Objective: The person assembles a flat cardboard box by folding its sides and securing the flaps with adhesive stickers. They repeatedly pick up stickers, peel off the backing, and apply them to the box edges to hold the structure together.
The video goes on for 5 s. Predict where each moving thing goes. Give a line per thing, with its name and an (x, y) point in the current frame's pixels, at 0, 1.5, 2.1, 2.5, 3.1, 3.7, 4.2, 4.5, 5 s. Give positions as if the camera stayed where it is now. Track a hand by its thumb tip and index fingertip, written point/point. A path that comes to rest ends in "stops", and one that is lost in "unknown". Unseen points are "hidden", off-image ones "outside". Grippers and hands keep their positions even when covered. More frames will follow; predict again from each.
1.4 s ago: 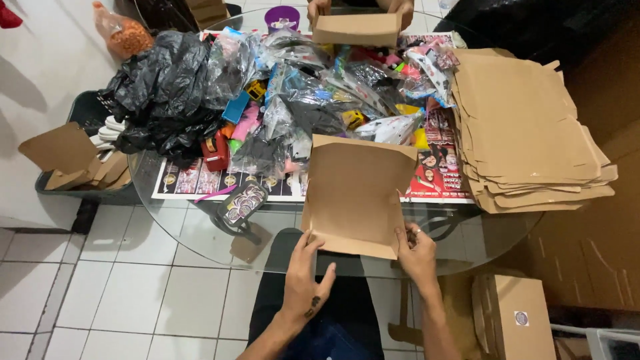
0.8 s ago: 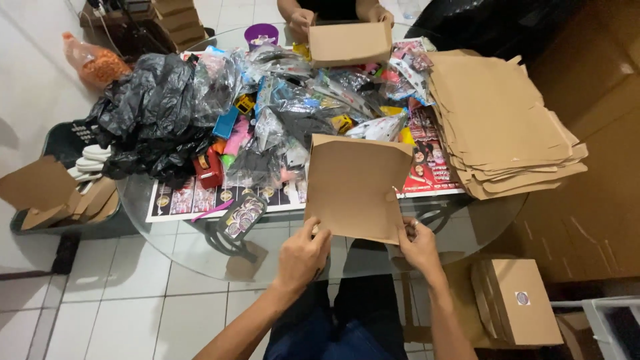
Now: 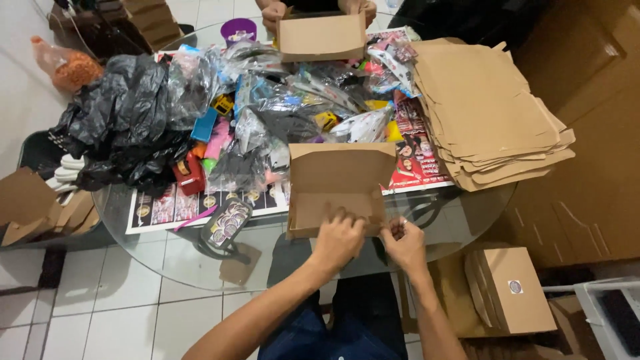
left hand: (362, 232)/(362, 223) (397, 221)/(378, 222) (388, 224)/(380, 225) (385, 222)/(378, 226) (388, 226)/(384, 230) stops
right hand: (386, 230)/(388, 231) (395, 230)/(391, 234) (393, 229)/(394, 237) (397, 226)/(401, 236) (396, 227)/(396, 235) (396, 229)/(395, 235) (395, 226)/(399, 236) (394, 227)/(396, 233) (397, 227)/(401, 234)

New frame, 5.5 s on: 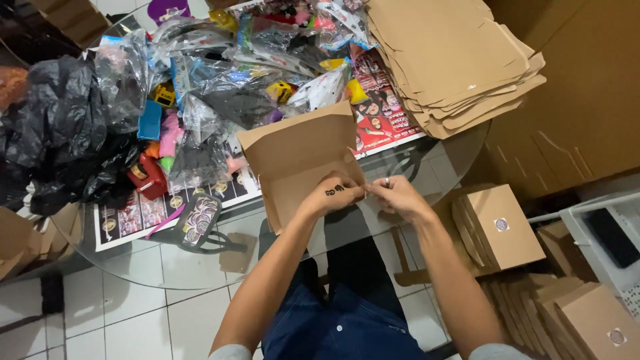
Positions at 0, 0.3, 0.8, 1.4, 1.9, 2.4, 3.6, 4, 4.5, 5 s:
left hand: (366, 191)/(359, 198) (363, 189)/(359, 196) (356, 190)/(357, 196) (345, 182)/(346, 180) (274, 220)/(268, 226) (275, 223)/(270, 214) (273, 221)/(274, 222) (263, 223)/(273, 227) (270, 225)/(282, 231) (273, 222)/(281, 228)
right hand: (366, 187)/(372, 195) (367, 187)/(372, 195) (364, 191)/(367, 196) (364, 191)/(372, 199) (358, 188)/(378, 202) (359, 183)/(380, 201) (291, 231)/(293, 216) (279, 221)/(285, 219) (282, 222)/(282, 221) (283, 226)/(284, 224)

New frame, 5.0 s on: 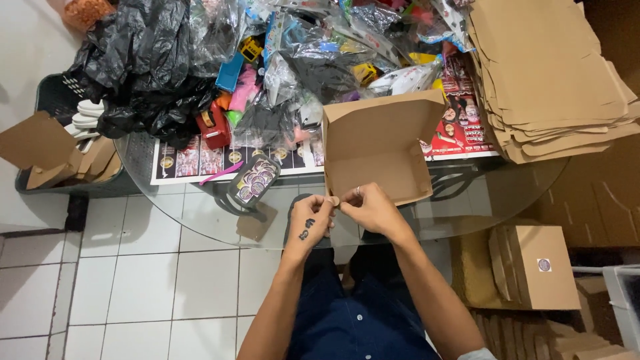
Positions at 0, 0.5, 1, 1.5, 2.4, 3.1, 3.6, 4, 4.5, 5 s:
brown cardboard box with open lid: (380, 152) (380, 153) (381, 151) (379, 151) (376, 153) (372, 154) (359, 146) (359, 146) (362, 153) (360, 158)
left hand: (331, 200)/(337, 209) (329, 200)/(336, 208) (333, 197)/(339, 205) (340, 202)/(338, 207) (333, 208)/(332, 205) (332, 195)/(326, 194) (327, 200)/(314, 209) (326, 200)/(315, 211) (334, 182)/(317, 179) (326, 180)/(315, 166)
right hand: (340, 207)/(339, 205) (341, 206)/(342, 206) (342, 199)/(337, 203) (343, 204)/(340, 211) (335, 201)/(339, 214) (333, 210)/(336, 209) (333, 213)/(338, 211) (334, 207)/(342, 215) (431, 185)/(443, 178) (416, 186)/(415, 182)

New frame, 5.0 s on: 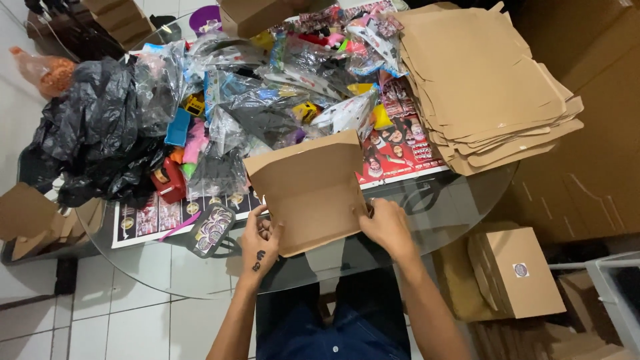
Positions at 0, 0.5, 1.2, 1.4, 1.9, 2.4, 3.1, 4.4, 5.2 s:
left hand: (278, 220)/(268, 208) (278, 223)/(267, 208) (275, 224)/(266, 208) (272, 224)/(267, 207) (260, 225)/(251, 206) (263, 178)/(225, 152) (266, 168)/(254, 143) (245, 182)/(243, 161) (274, 241)/(260, 218)
right hand: (365, 215)/(368, 210) (370, 214)/(374, 222) (368, 216)/(375, 221) (358, 216)/(377, 229) (368, 196)/(366, 208) (343, 147)/(356, 127) (345, 147)/(329, 136) (353, 157)/(357, 173) (352, 217)/(362, 178)

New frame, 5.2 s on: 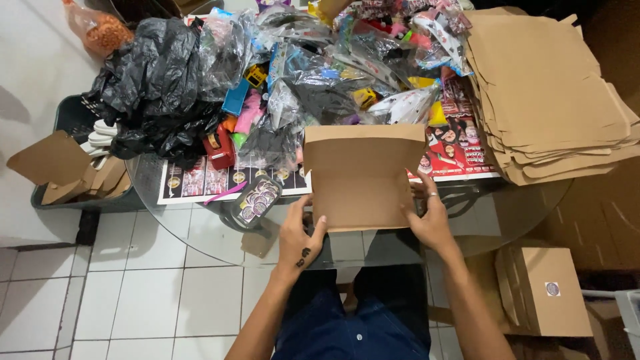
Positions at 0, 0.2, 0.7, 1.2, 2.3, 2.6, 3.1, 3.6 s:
brown cardboard box with open lid: (362, 180) (379, 180) (389, 178) (389, 178) (391, 177) (391, 177) (340, 178) (343, 178)
left hand: (323, 218)/(311, 194) (335, 221)/(326, 198) (330, 217)/(327, 199) (326, 217)/(326, 202) (255, 149)/(257, 137) (244, 122)/(240, 125) (299, 172)/(303, 148) (310, 198)/(291, 174)
right hand: (399, 208)/(417, 170) (421, 204)/(429, 174) (432, 197)/(437, 182) (440, 193)/(438, 184) (453, 194)/(443, 188) (449, 194)/(444, 185) (389, 226)/(400, 185) (444, 165)/(441, 159)

